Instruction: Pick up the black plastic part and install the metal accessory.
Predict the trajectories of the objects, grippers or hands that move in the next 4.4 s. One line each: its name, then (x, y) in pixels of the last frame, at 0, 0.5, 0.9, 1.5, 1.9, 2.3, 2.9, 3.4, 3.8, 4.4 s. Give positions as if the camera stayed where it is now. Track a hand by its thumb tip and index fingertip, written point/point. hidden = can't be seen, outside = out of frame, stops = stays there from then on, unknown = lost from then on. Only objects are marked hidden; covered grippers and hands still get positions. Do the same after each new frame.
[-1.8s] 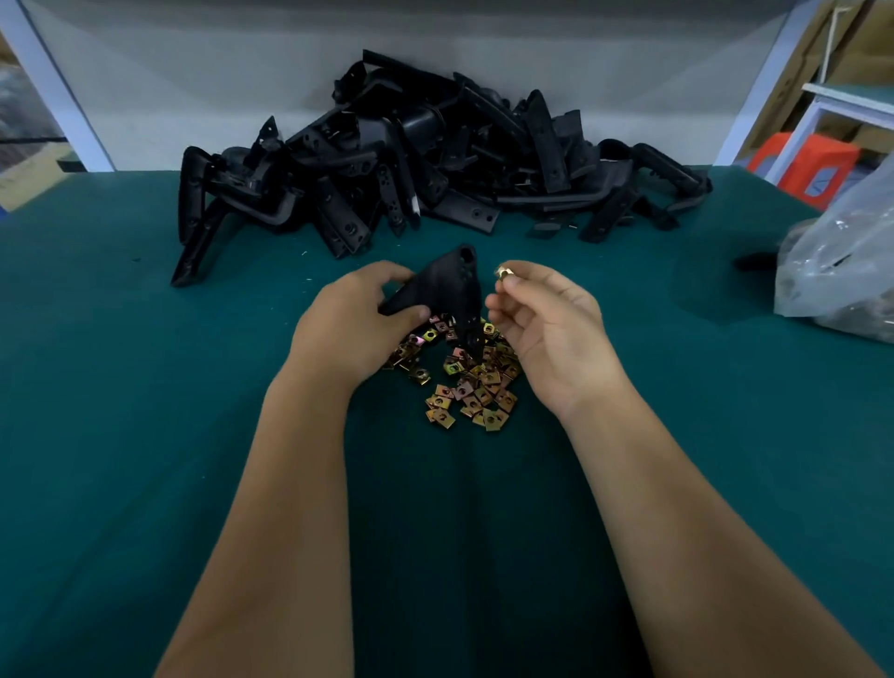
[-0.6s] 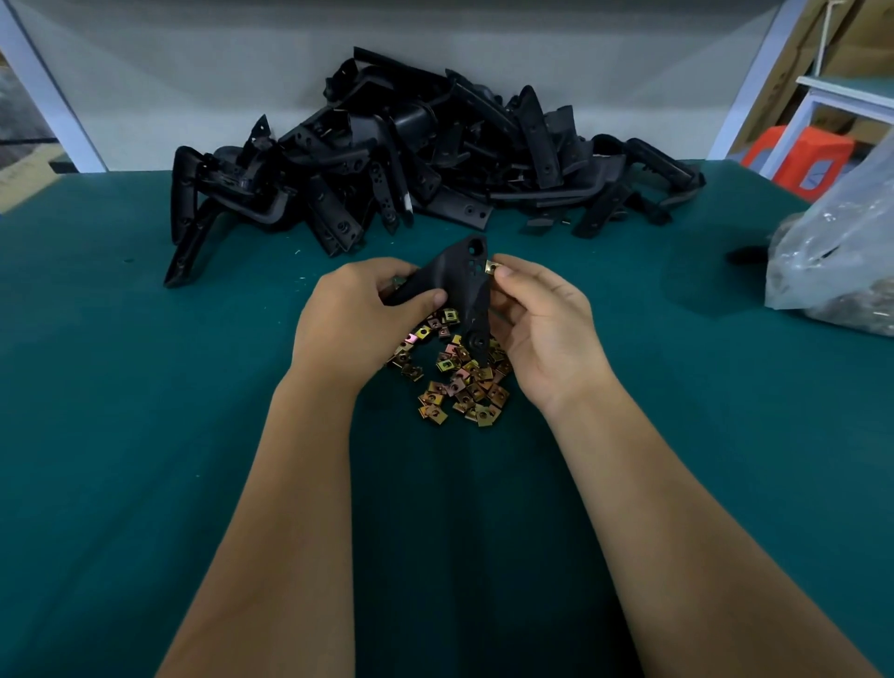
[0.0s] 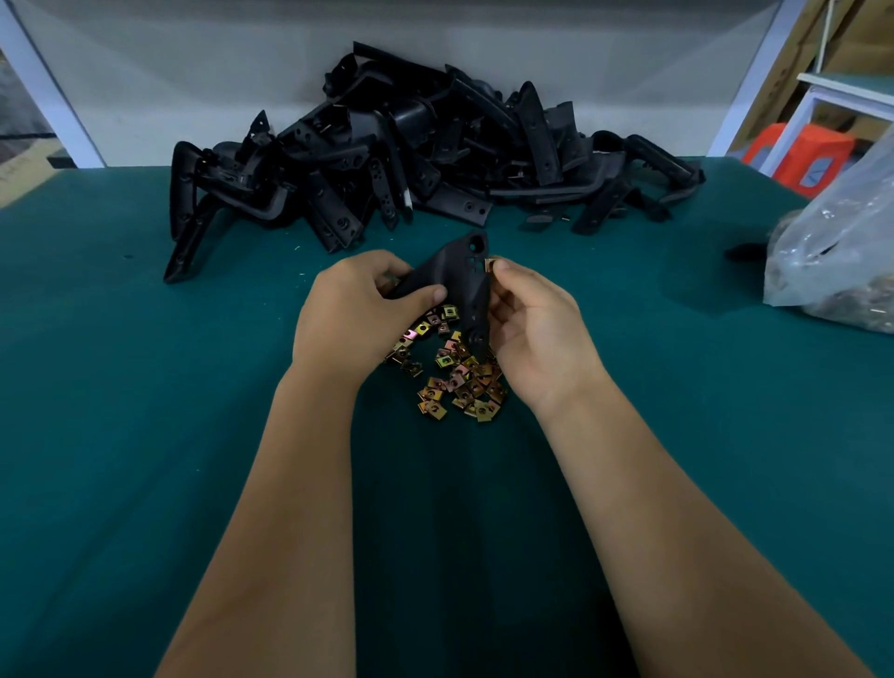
black plastic angled bracket: (450, 271) (447, 268) (447, 268) (442, 276) (395, 240) (371, 239) (392, 248) (397, 249) stops
brass-colored metal clip nut: (489, 263) (482, 263) (485, 270) (490, 279) (420, 220) (401, 218) (424, 234) (431, 234) stops
left hand: (440, 286)/(422, 286) (439, 284)/(413, 288) (442, 287)/(415, 288) (446, 290)/(420, 289) (367, 249)/(376, 257) (332, 253)/(341, 244) (348, 260)/(354, 247) (406, 262)/(368, 231) (419, 268)/(377, 228) (421, 266)/(377, 227)
right hand: (489, 268)/(482, 264) (481, 269)/(481, 276) (476, 260)/(480, 278) (467, 263)/(494, 317) (466, 304)/(463, 318) (428, 335)/(410, 312) (445, 336)/(455, 328) (482, 285)/(477, 273) (477, 276)/(475, 272) (472, 287)/(468, 268)

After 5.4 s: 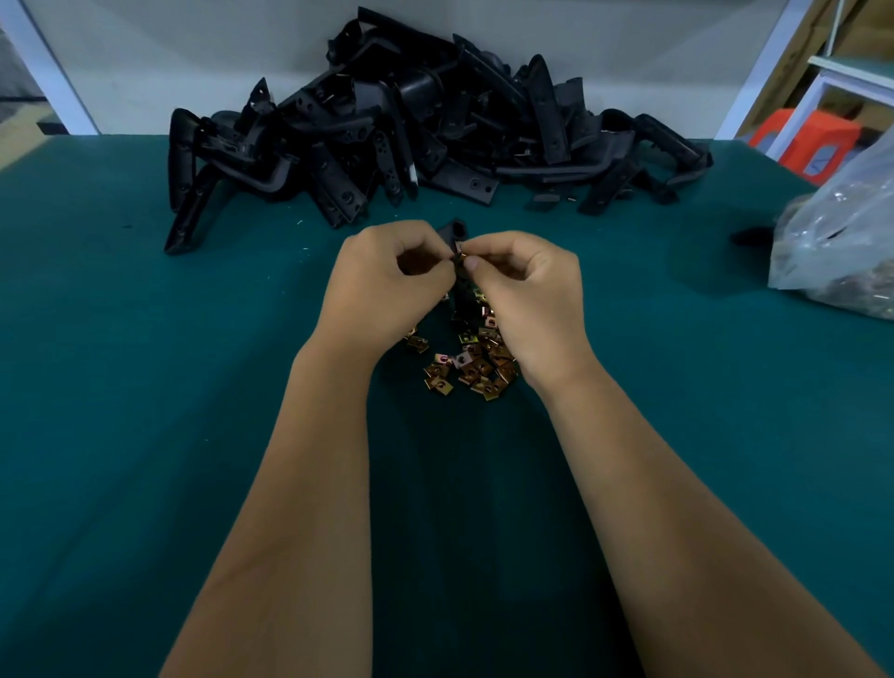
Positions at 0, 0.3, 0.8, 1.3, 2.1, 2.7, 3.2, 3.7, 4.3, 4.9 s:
black plastic angled bracket: (447, 238) (450, 236) (441, 275) (441, 275) (441, 275) (451, 244) (441, 222) (444, 219) (430, 210) (437, 212)
brass-colored metal clip nut: hidden hidden hidden hidden (456, 246) (451, 224) (459, 198) (470, 195) (459, 184) (468, 189)
brass-colored metal clip nut: (461, 256) (462, 251) (475, 246) (486, 245) (501, 243) (492, 242) (485, 242) (493, 242) (486, 230) (490, 237)
left hand: (448, 266)/(459, 271) (445, 260)/(452, 265) (456, 249)/(471, 252) (470, 258)/(473, 251) (367, 189)/(373, 219) (431, 242)/(413, 225) (449, 219)/(401, 181) (457, 230)/(415, 176) (451, 220)/(403, 174) (461, 229)/(413, 178)
right hand: (469, 261)/(459, 246) (472, 258)/(461, 243) (480, 252)/(477, 237) (489, 261)/(474, 243) (508, 250)/(504, 238) (487, 258)/(478, 252) (488, 244)/(484, 241) (494, 243)/(494, 238) (452, 257)/(489, 229) (459, 256)/(498, 230)

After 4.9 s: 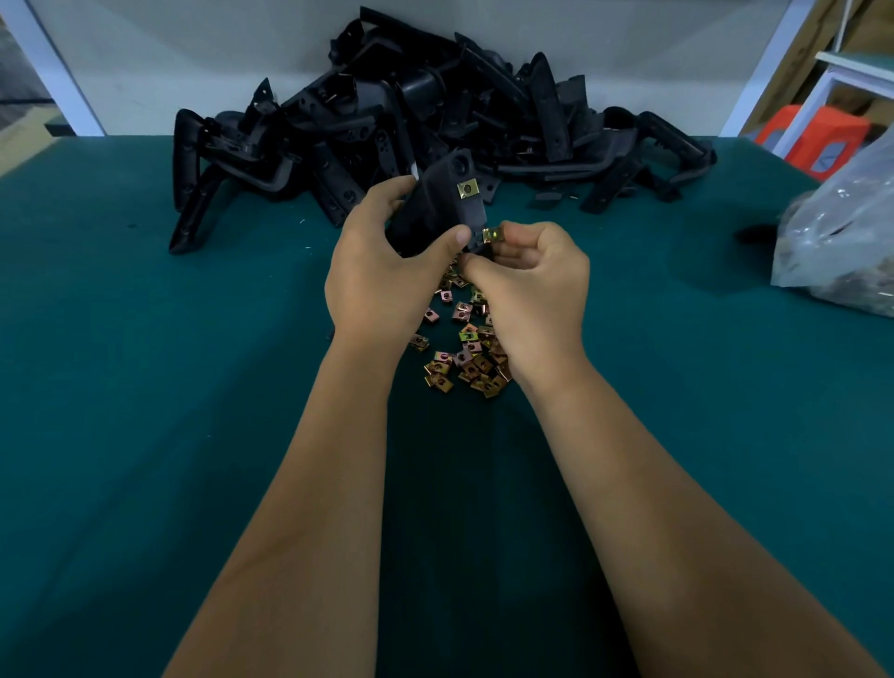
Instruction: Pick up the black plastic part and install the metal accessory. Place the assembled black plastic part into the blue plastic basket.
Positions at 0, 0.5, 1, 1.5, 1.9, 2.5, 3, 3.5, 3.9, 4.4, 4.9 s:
black plastic angled bracket: (436, 210) (438, 208) (433, 207) (461, 215) (470, 245) (467, 244) (343, 181) (362, 217) (477, 231) (535, 266) outside
brass-colored metal clip nut: (468, 187) (470, 187) (467, 182) (496, 206) (524, 238) (521, 241) (330, 139) (284, 198) (415, 206) (461, 238) outside
brass-colored metal clip nut: (490, 235) (493, 236) (481, 232) (502, 258) (464, 233) (414, 201) (379, 177) (310, 159) (442, 166) (486, 206) outside
left hand: (461, 227)/(413, 177) (461, 225)/(404, 170) (456, 220)/(405, 171) (457, 233)/(438, 182) (482, 254)/(468, 206) (467, 247)/(463, 211) (321, 196)/(331, 170) (362, 228)/(357, 218) (453, 227)/(446, 225) (479, 253)/(468, 246) outside/(886, 352)
right hand: (460, 254)/(498, 228) (461, 257)/(495, 229) (464, 241)/(480, 232) (470, 241)/(484, 223) (500, 224)/(499, 251) (495, 221)/(519, 280) (506, 230)/(489, 235) (492, 258)/(478, 236) (523, 228)/(520, 235) (563, 253)/(555, 261) outside

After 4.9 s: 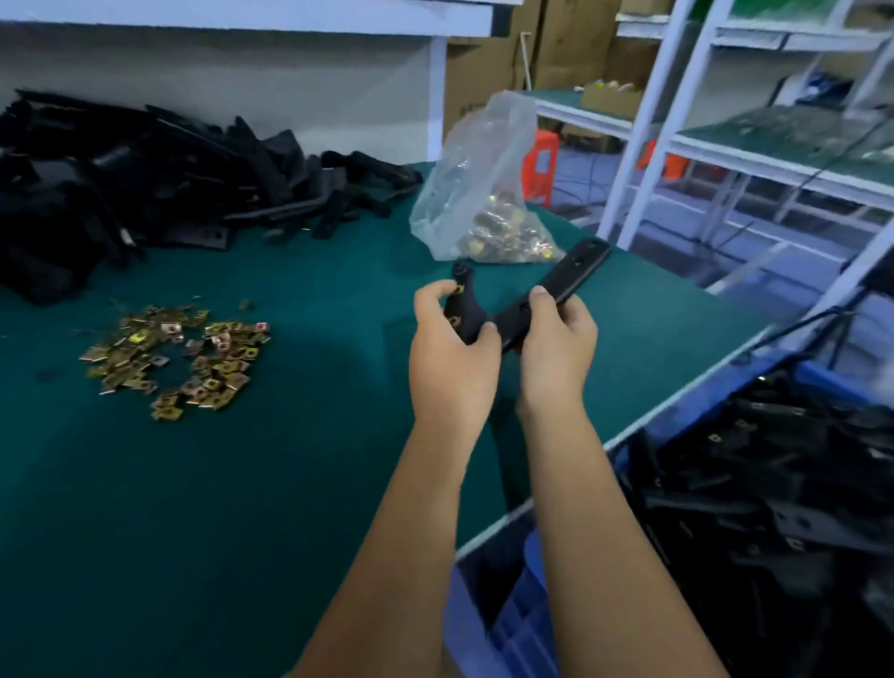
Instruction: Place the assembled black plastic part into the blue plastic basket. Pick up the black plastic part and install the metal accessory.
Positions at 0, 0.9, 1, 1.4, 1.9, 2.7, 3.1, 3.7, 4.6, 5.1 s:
black plastic angled bracket: (514, 319) outside outside outside outside hidden hidden hidden hidden hidden
black plastic angled bracket: (277, 211) (277, 211) (277, 211) (277, 211) (277, 211) (277, 211) (271, 203) (218, 221) (180, 254) (37, 276)
brass-colored metal clip nut: (454, 322) outside outside (850, 595) outside hidden hidden hidden hidden hidden
brass-colored metal clip nut: (460, 288) outside outside outside outside hidden hidden hidden hidden hidden
left hand: (485, 324)/(461, 286) (849, 580)/(844, 563) (837, 578)/(836, 567) (785, 552)/(806, 553) (673, 366)/(681, 396) (208, 300)/(220, 319) (203, 300)/(214, 317) (119, 283)/(141, 284) (144, 288)/(155, 274) (103, 300)/(78, 278)
right hand: (533, 293)/(533, 312) outside (892, 509)/outside (882, 516)/outside (707, 301)/(690, 286) (291, 259)/(299, 231) (280, 222)/(273, 222) (286, 262)/(286, 247) (285, 238)/(271, 223) (203, 316)/(192, 306)

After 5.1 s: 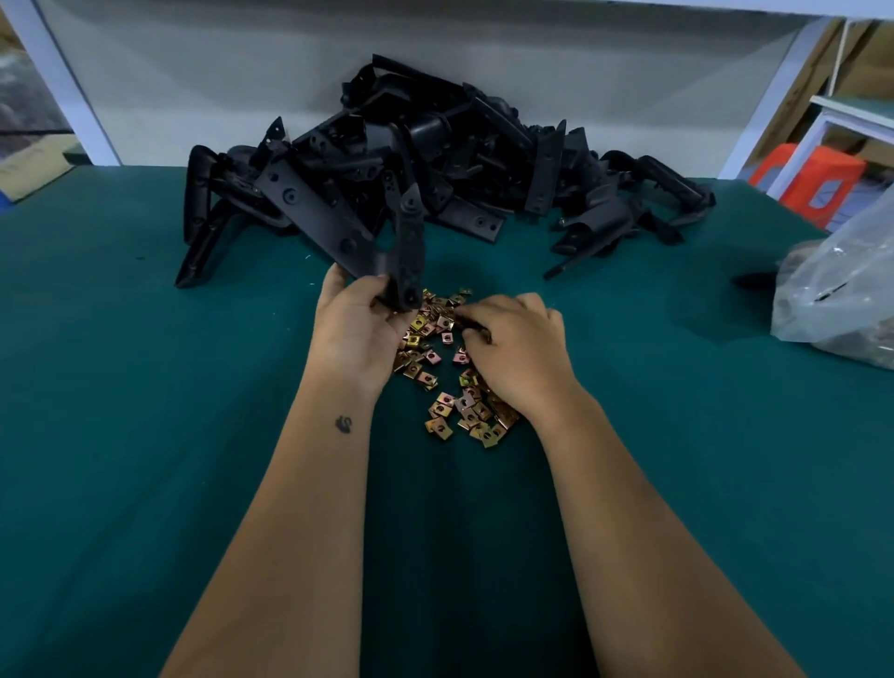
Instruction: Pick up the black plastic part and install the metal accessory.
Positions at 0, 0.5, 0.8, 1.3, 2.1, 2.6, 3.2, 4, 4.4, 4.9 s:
black plastic angled bracket: (356, 249) (370, 259) (380, 260) (409, 270) (417, 270) (416, 272) (412, 264) (348, 260) (375, 263) (398, 267)
brass-colored metal clip nut: hidden hidden (485, 291) (508, 261) (492, 264) (488, 270) (481, 263) (411, 238) (435, 240) (460, 246)
left hand: (392, 282)/(381, 255) (406, 283)/(398, 268) (428, 268)/(413, 268) (456, 276)/(446, 271) (464, 280)/(451, 273) (472, 290)/(447, 277) (467, 284)/(439, 266) (406, 261)/(383, 256) (428, 264)/(416, 261) (450, 272)/(437, 265)
right hand: (466, 320)/(453, 302) (461, 334)/(465, 335) (486, 287)/(492, 267) (516, 267)/(509, 253) (496, 276)/(499, 260) (489, 278)/(494, 265) (484, 274)/(486, 262) (450, 320)/(442, 319) (479, 285)/(474, 260) (487, 277)/(483, 262)

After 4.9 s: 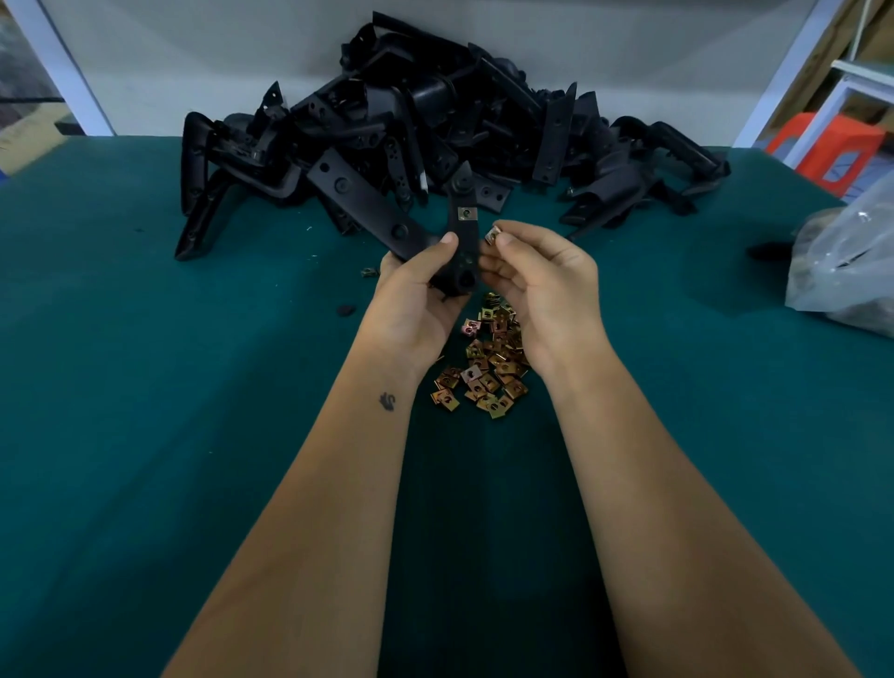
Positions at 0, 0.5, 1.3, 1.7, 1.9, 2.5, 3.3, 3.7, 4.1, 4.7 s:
brass-colored metal clip nut: (468, 214) (460, 211) (462, 199) (453, 197) (451, 195) (454, 200) (456, 202) (472, 199) (484, 209) (479, 203)
brass-colored metal clip nut: (493, 235) (495, 234) (482, 246) (475, 243) (473, 240) (480, 242) (474, 248) (483, 246) (479, 256) (476, 249)
left hand: (457, 240)/(444, 234) (450, 240)/(439, 236) (456, 253)/(432, 222) (450, 248)/(434, 222) (446, 248)/(437, 234) (448, 249)/(437, 230) (449, 253)/(438, 234) (464, 253)/(444, 221) (473, 259)/(456, 223) (469, 252)/(459, 226)
right hand: (496, 246)/(492, 229) (499, 249)/(498, 238) (486, 256)/(488, 243) (489, 250)/(483, 240) (485, 249)/(481, 232) (488, 257)/(480, 239) (477, 262)/(474, 242) (483, 251)/(486, 235) (484, 258)/(492, 234) (483, 249)/(489, 231)

